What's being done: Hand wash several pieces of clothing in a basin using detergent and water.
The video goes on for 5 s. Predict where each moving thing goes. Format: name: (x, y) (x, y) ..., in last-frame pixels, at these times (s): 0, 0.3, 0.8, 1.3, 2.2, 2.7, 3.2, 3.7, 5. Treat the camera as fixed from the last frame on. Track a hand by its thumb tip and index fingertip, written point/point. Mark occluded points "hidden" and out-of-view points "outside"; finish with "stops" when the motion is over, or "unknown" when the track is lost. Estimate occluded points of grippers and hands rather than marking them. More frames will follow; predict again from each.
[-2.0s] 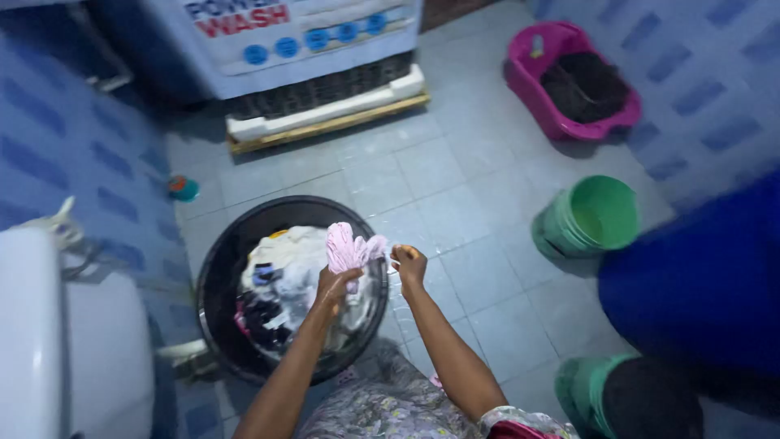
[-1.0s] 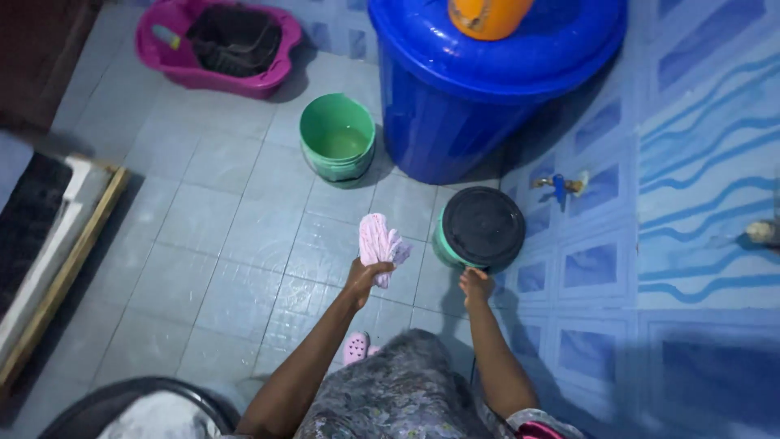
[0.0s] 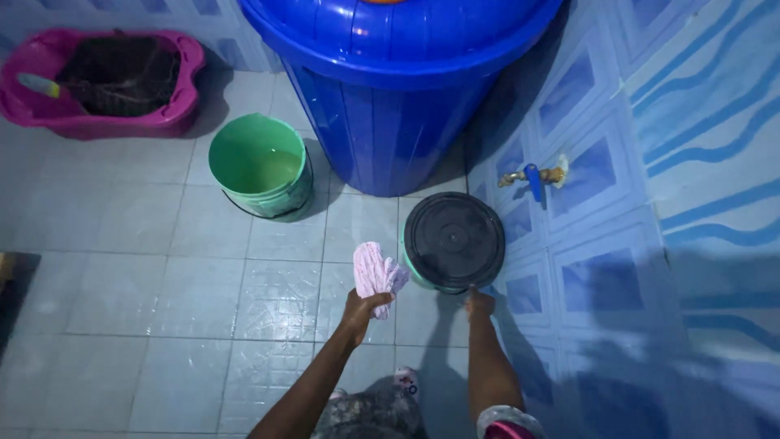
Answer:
light pink cloth: (377, 273) (382, 263) (377, 262) (366, 267) (316, 245) (311, 190) (376, 105) (414, 50) (385, 140)
round black bucket lid: (455, 240) (458, 239) (454, 239) (472, 208) (422, 188) (456, 32) outside outside outside
left hand: (389, 297)/(388, 288) (394, 286)/(392, 276) (388, 284)/(388, 278) (380, 288)/(378, 282) (326, 270)/(329, 260) (325, 220)/(332, 208) (388, 133)/(390, 118) (431, 77)/(425, 75) (401, 158)/(401, 157)
right hand: (471, 280)/(470, 298) (475, 276)/(471, 281) (463, 275)/(466, 283) (494, 239)/(484, 236) (462, 233)/(471, 219) (513, 102)/(509, 93) (511, 19)/(515, 20) outside (458, 78)/(453, 78)

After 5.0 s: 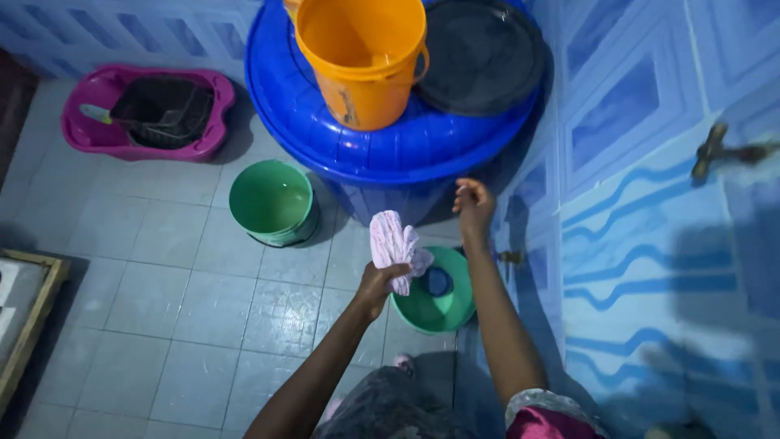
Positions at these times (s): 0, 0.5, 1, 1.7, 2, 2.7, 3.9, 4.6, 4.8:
light pink cloth: (395, 246) (369, 306) (379, 303) (377, 296) (375, 300) (365, 281) (368, 238) (380, 240) (401, 247)
small blue plastic bowl: (436, 282) (436, 282) (436, 282) (421, 287) (415, 299) (419, 287) (448, 47) (443, 37) (443, 37)
left hand: (408, 269)/(409, 260) (379, 324)/(382, 310) (386, 320)/(389, 309) (383, 313)/(383, 302) (381, 317)/(381, 308) (377, 302)/(378, 286) (387, 263)/(389, 238) (397, 267)/(399, 251) (411, 274)/(414, 258)
right hand: (468, 182)/(463, 180) (442, 292)/(441, 292) (436, 305)/(443, 306) (427, 291)/(434, 288) (427, 298)/(435, 293) (441, 280)/(447, 276) (457, 69)/(472, 72) (435, 216)/(427, 215) (438, 255)/(416, 251)

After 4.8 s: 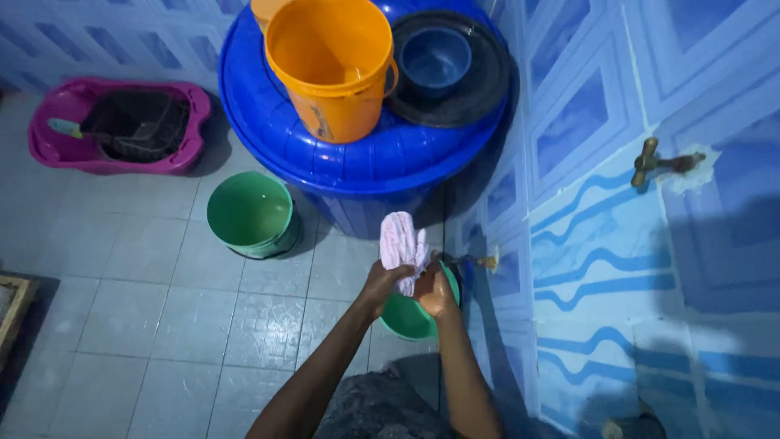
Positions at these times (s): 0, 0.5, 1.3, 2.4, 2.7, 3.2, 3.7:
light pink cloth: (402, 248) (433, 301) (427, 306) (411, 346) hidden hidden hidden
left hand: (410, 272)/(413, 259) (421, 297)/(415, 302) (391, 313)/(390, 319) outside outside outside outside
right hand: (432, 258)/(412, 255) (448, 304)/(448, 294) (444, 299)/(445, 299) (331, 338)/(328, 333) (231, 431)/(227, 428) outside outside

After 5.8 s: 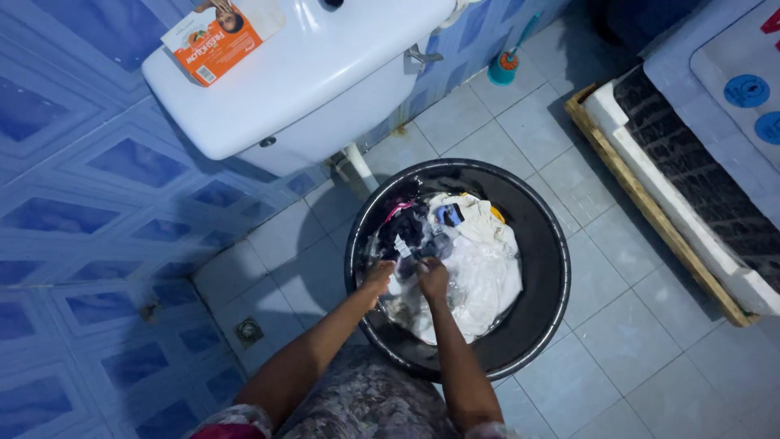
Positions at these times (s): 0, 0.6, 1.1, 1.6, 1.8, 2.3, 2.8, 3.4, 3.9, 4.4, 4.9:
dark grey-navy garment: (408, 237) (401, 253) (408, 294) (418, 283) (431, 276) (434, 274) (438, 272) (440, 270) (453, 261) (484, 269) (465, 267)
left hand: (396, 260)/(395, 264) (422, 272)/(424, 276) (407, 250)/(417, 261) (418, 252)/(425, 255) (421, 246)/(426, 239) (407, 223)/(410, 207) (440, 223)/(447, 222) (449, 248)/(426, 204) (445, 245)/(412, 209) (449, 221)/(459, 242) (475, 246)/(499, 263)
right hand: (417, 261)/(424, 259) (423, 256)/(422, 252) (399, 280)/(413, 276) (454, 270)/(443, 269) (465, 272)/(455, 271) (477, 283)/(483, 269) (441, 288)/(466, 260) (471, 255)/(463, 246) (475, 254)/(474, 246) (538, 266)/(522, 253) (503, 278)/(499, 269)

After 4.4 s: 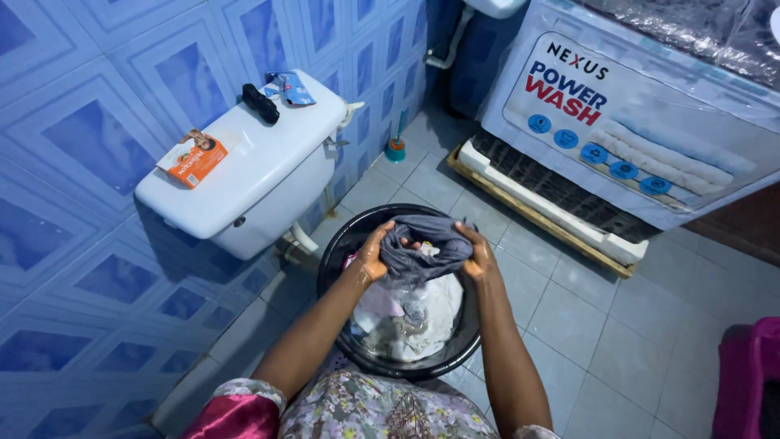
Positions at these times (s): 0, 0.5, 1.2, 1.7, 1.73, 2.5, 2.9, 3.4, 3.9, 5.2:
dark grey-navy garment: (424, 248) (411, 251) (428, 246) (427, 229) (427, 229) (420, 254) (417, 253) (416, 256) (394, 259) (398, 263)
left hand: (389, 223)/(401, 236) (411, 229)/(432, 238) (386, 205)/(392, 220) (405, 225)/(396, 206) (405, 231)/(391, 202) (401, 240)/(399, 234) (390, 256)/(378, 231) (416, 240)/(416, 229) (400, 219)/(406, 221) (379, 231)/(375, 230)
right hand: (455, 225)/(444, 223) (439, 248)/(435, 245) (491, 231)/(489, 240) (447, 258)/(486, 220) (446, 259)/(486, 218) (465, 227)/(463, 235) (451, 230)/(445, 233) (435, 246)/(430, 225) (421, 255)/(426, 247) (447, 281)/(447, 274)

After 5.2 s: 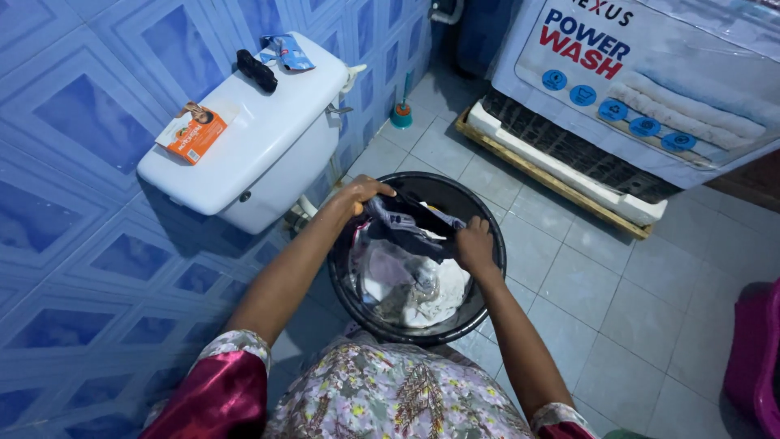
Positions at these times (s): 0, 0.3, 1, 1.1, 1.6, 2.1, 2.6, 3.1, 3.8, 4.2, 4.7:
dark grey-navy garment: (412, 226) (415, 244) (421, 253) (418, 242) (425, 256) (419, 244) (407, 239) (407, 224) (395, 254) (387, 255) (393, 263)
left hand: (392, 193)/(388, 193) (379, 182)/(379, 169) (399, 251)/(402, 234) (398, 231)/(398, 216) (403, 222)/(409, 214) (409, 204)/(408, 200) (401, 213)/(402, 209) (389, 200)/(391, 186) (397, 226)/(390, 226) (388, 225)/(385, 223) (391, 234)/(384, 225)
right hand: (463, 243)/(463, 236) (461, 234)/(452, 234) (427, 227)/(425, 223) (435, 228)/(430, 214) (446, 237)/(434, 217) (439, 233)/(432, 219) (459, 214)/(454, 215) (454, 200)/(445, 201) (420, 224)/(427, 231) (406, 225)/(421, 223) (409, 231)/(421, 230)

